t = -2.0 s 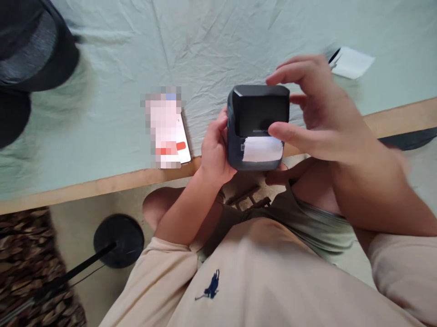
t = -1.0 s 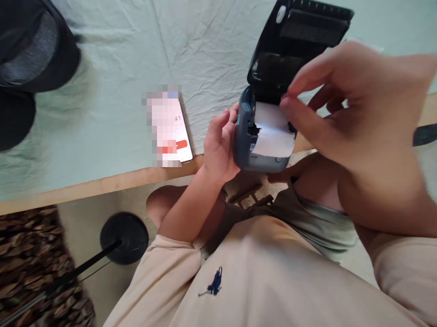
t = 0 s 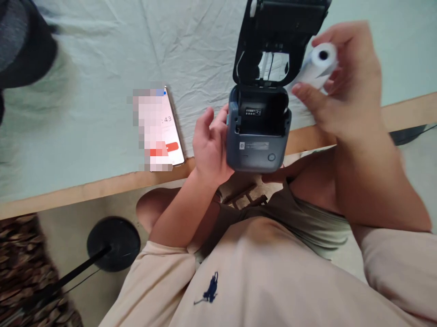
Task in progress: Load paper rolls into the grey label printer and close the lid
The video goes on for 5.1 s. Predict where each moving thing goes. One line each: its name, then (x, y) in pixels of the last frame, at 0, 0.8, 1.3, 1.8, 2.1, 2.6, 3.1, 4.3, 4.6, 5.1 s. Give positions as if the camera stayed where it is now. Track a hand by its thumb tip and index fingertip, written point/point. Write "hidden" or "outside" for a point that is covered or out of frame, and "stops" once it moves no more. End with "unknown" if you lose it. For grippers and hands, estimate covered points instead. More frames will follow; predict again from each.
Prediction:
white paper roll with wide black core: hidden (379, 30) (319, 66) (270, 114) (268, 113) (275, 126) (281, 115) (265, 153) (258, 159) (259, 144)
left hand: (203, 94)/(246, 104) (207, 102)/(241, 101) (211, 99)/(244, 104) (211, 104)/(246, 96) (213, 106)/(245, 99) (210, 95)/(248, 100) (217, 101)/(251, 100) (258, 135)/(237, 88) (221, 111)/(238, 119) unknown
right hand: (276, 102)/(296, 61) (361, 51)/(366, 15) (298, 101)/(296, 40) (278, 127)/(263, 113) (286, 116)/(277, 115) (274, 127)/(275, 120) (273, 124)/(279, 114) (313, 67)/(293, 41) (256, 129)/(252, 92) (269, 141)/(254, 95)

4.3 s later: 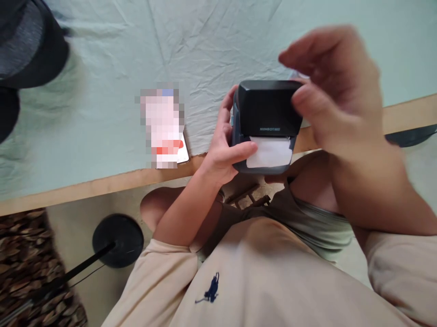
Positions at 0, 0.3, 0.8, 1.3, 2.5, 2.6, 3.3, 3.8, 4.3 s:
white paper roll with narrow core: (298, 76) (298, 76) (298, 76) (298, 76) (298, 76) (298, 76) (283, 98) (266, 120) (261, 126)
white paper roll with wide black core: (270, 151) (261, 157) (262, 143) (264, 126) (370, 42) (361, 50) stops
left hand: (263, 133)/(242, 87) (226, 109)/(243, 117) unknown
right hand: (320, 65)/(299, 39) (261, 127)/(258, 90) (275, 138)/(260, 93) (275, 119)/(272, 106) (341, 67)/(365, 26) (345, 63)/outside unknown

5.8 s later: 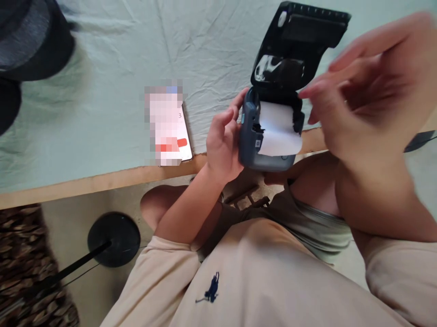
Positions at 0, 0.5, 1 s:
white paper roll with narrow core: (277, 122) (283, 131) (381, 51)
left hand: (225, 103)/(250, 86) (244, 107)/(264, 94) (227, 102)/(252, 94)
right hand: (311, 82)/(317, 83) (277, 134)/(276, 105) (341, 51)/(331, 32)

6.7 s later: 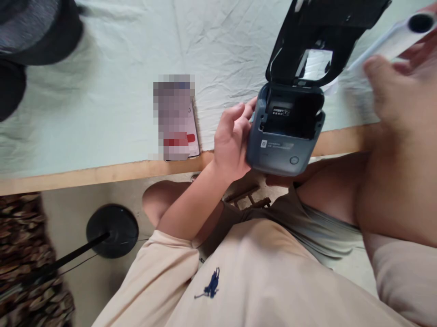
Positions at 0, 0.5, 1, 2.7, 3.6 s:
grey label printer: (285, 131) (282, 126) (280, 121) (283, 119) (285, 115)
white paper roll with narrow core: (318, 69) (318, 69) (327, 86) (321, 82) (329, 76)
white paper roll with wide black core: hidden (364, 58) (374, 55) stops
left hand: (238, 100)/(277, 97) (235, 97)/(266, 103) (240, 99)/(267, 97) (258, 99)/(293, 78) (258, 103)/(271, 87)

